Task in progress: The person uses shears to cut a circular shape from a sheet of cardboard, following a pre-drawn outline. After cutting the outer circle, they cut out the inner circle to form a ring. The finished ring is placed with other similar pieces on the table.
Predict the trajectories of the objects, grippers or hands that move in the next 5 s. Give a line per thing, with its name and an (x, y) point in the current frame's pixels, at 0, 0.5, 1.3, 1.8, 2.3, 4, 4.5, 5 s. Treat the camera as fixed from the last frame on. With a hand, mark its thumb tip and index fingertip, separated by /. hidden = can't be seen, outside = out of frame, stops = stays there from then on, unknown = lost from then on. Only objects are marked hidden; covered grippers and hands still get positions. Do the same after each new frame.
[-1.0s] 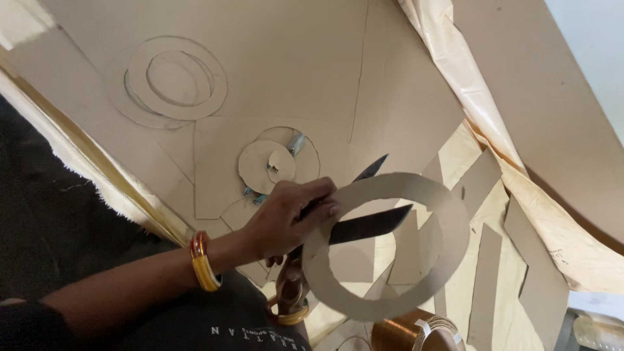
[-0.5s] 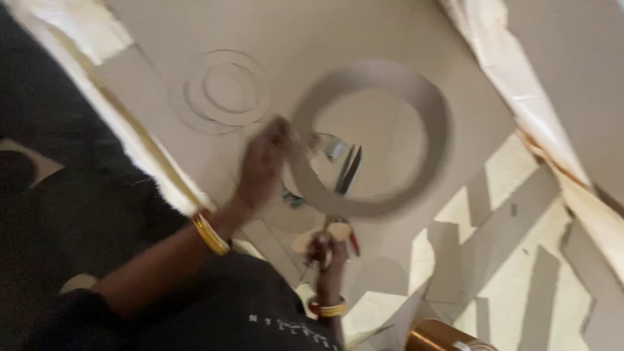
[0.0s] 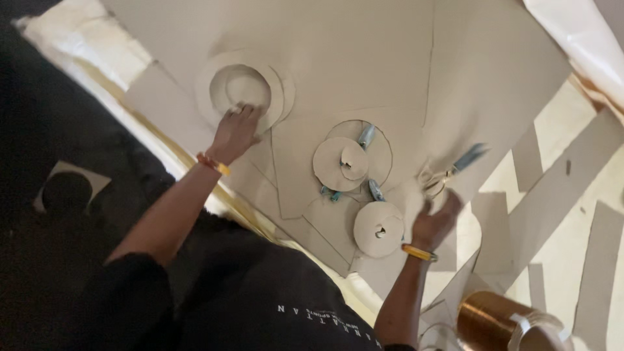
brass-handled shears: (449, 173) (469, 138) stops
large cardboard ring: (239, 92) (221, 88) (208, 40) (369, 115) (560, 316) hidden hidden hidden
stack of cardboard rings: (253, 93) (253, 93) (214, 35) (414, 121) (604, 326) hidden hidden hidden
cardboard disc with torn hole: (340, 163) (354, 162) (389, 305) (436, 318) (450, 314) (450, 314) (450, 314) hidden
cardboard disc with small hole: (378, 229) (378, 229) (370, 317) (410, 315) hidden hidden hidden hidden
red-handled snips: (375, 191) (375, 191) (375, 191) (375, 191) (375, 191) (381, 142) (385, 157) hidden
teal-handled snips: (351, 161) (351, 161) (351, 161) (351, 161) (351, 161) (351, 161) (378, 161) (426, 201)
left hand: (263, 137)/(264, 107) (236, 142)/(231, 119) (220, 79)/(216, 61) (336, 157)/(354, 140) (517, 333)/(542, 339) unknown
right hand: (426, 201)/(446, 192) (349, 180)/(382, 168) (386, 325)/(405, 332) (415, 308)/(445, 321) outside (369, 152)/(383, 154) (371, 165)/(390, 164) (454, 151)/(465, 164)

